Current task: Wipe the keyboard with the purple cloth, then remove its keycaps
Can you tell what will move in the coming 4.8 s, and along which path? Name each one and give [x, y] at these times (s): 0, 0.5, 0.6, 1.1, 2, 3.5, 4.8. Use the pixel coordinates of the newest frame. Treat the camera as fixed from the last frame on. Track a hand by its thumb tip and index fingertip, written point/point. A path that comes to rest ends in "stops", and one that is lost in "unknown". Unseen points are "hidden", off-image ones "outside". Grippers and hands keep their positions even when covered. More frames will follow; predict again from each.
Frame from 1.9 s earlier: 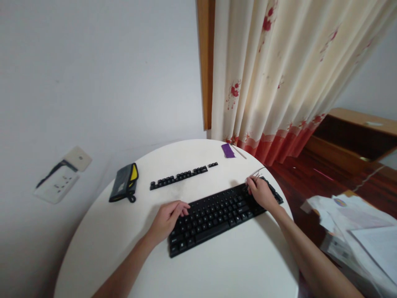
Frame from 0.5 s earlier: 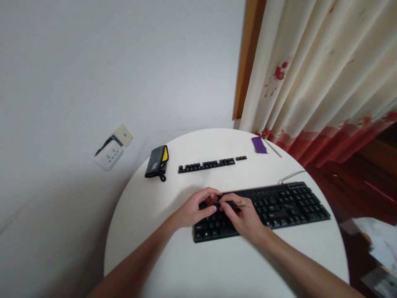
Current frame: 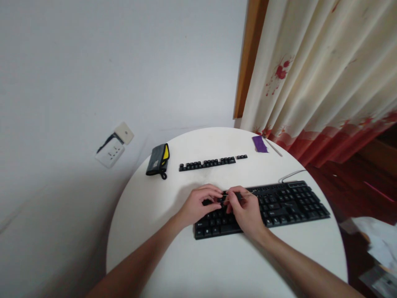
metal keycap puller: [241, 196] [226, 195] [228, 200] [230, 192] [247, 160] [244, 155] [295, 181]
black keycap: [222, 199] [218, 195] [218, 195] [221, 194] [243, 165] [240, 160] [240, 161]
left hand: [221, 205]/[223, 199] [217, 198]/[218, 195] [218, 199]/[218, 195] [218, 198]/[218, 192] [211, 191]/[214, 201] [214, 195]/[216, 205] [215, 194]/[216, 204]
right hand: [228, 193]/[225, 197] [230, 197]/[223, 197] [226, 201]/[219, 197] [227, 193]/[225, 191] [244, 168]/[246, 166] [242, 163]/[243, 162] [284, 181]/[280, 185]

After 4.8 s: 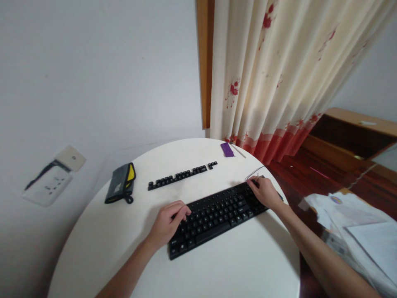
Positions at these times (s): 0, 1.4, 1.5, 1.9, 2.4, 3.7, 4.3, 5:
metal keycap puller: [256, 178] [203, 202] [206, 205] [207, 210] [213, 199] [225, 167] [223, 164] [219, 163]
black keycap: hidden [188, 208] [189, 210] [189, 212] [187, 207] [220, 173] [218, 170] [214, 168]
left hand: [187, 207]/[189, 217] [188, 211]/[190, 204] [188, 212]/[190, 205] [189, 213]/[192, 209] [188, 210]/[191, 205] [182, 201]/[187, 204] [182, 201]/[187, 205] [179, 199]/[183, 192]
right hand: [247, 180]/[246, 184] [196, 203]/[194, 209] [196, 207]/[192, 210] [196, 210]/[192, 212] [204, 198]/[202, 207] [222, 174]/[223, 172] [221, 172]/[223, 171] [218, 170]/[218, 168]

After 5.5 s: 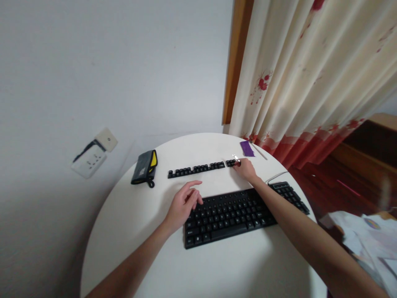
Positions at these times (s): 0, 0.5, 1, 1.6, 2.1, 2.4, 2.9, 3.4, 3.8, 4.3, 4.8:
metal keycap puller: [237, 161] [254, 150] [300, 173] [280, 180] [287, 179] [295, 176] [233, 185] [228, 201] [227, 204] stops
black keycap: hidden hidden hidden hidden hidden [280, 186] [216, 191] [209, 202] stops
left hand: [200, 190]/[202, 184] [198, 190]/[202, 185] [200, 191]/[203, 189] [202, 193]/[204, 195] [203, 194]/[206, 197] [203, 194]/[206, 196] [203, 195]/[204, 189] [208, 203]/[209, 194] [208, 204]/[207, 197] [209, 205]/[210, 200] [208, 206]/[210, 199]
right hand: [235, 167]/[235, 165] [250, 153]/[249, 160] [297, 166]/[285, 173] [274, 181]/[272, 189] [280, 176]/[276, 186] [284, 172]/[278, 182] [226, 185]/[223, 191] [218, 200]/[213, 202] [216, 203]/[211, 204] stops

